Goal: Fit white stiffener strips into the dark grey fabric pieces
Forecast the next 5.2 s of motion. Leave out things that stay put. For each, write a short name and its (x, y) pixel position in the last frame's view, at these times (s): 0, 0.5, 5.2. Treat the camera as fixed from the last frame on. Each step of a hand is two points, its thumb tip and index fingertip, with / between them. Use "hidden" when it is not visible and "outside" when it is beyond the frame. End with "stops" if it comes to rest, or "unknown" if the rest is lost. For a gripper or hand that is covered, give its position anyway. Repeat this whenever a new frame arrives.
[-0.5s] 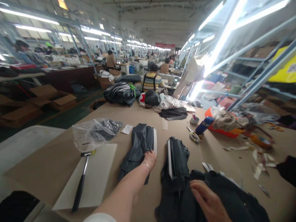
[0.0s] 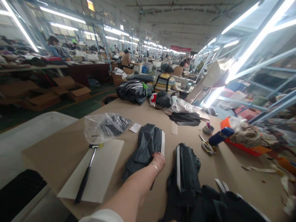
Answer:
dark grey fabric piece with white strip: (147, 150) (156, 175) outside
left hand: (161, 158)/(162, 155) (153, 208)/(162, 200) (138, 165)/(136, 157)

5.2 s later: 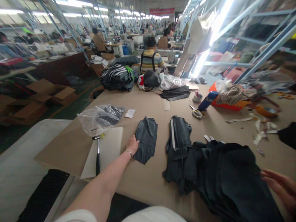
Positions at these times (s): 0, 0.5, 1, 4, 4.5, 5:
dark grey fabric piece with white strip: (146, 139) (162, 141) (157, 165) (160, 154) (181, 142) (173, 149)
left hand: (139, 142)/(136, 137) (139, 144)/(144, 144) (137, 149)/(140, 151) (149, 130)/(149, 133) (147, 121)/(147, 118) unknown

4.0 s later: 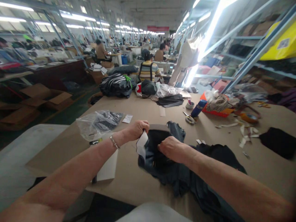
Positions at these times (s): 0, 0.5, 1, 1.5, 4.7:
dark grey fabric piece with white strip: (156, 154) (174, 142) (168, 150) (227, 186) hidden
dark grey fabric piece with white strip: (177, 133) (177, 137) (177, 140) (177, 142) hidden
left hand: (146, 133)/(146, 135) (145, 124)/(145, 123) unknown
right hand: (157, 146)/(161, 150) (173, 134)/(173, 138) (197, 134)/(193, 135) unknown

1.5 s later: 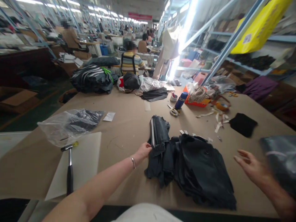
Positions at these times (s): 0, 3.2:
left hand: (152, 148)/(151, 147) (146, 139)/(146, 138)

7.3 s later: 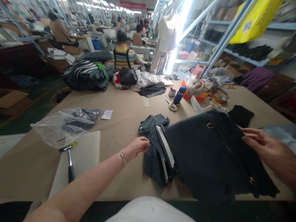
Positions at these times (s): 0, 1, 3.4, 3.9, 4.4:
dark grey fabric piece with white strip: (217, 157) (210, 176) (210, 176) hidden hidden
dark grey fabric piece with white strip: (162, 151) (155, 154) (136, 153) hidden hidden
dark grey fabric piece with white strip: (157, 168) (157, 168) (157, 168) (157, 168) (160, 159)
left hand: (151, 143)/(149, 142) (156, 137)/(157, 141) (147, 126)/(149, 127) (148, 135)/(146, 134) (158, 155)/(156, 153)
right hand: (242, 135)/(241, 131) (156, 143)/(155, 138) (157, 136)/(157, 136) unknown

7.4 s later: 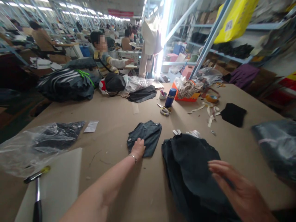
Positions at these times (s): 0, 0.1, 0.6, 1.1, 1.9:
dark grey fabric piece with white strip: (145, 138) (145, 137) (134, 163) (120, 181) (118, 196)
left hand: (145, 148)/(145, 143) (144, 144)/(142, 139) (123, 164)/(128, 166) (105, 181)/(110, 184) (116, 185)/(119, 186)
right hand: (217, 177)/(213, 169) (188, 178)/(183, 175) (145, 159)/(142, 154) (136, 165)/(138, 155) (131, 171)/(131, 169)

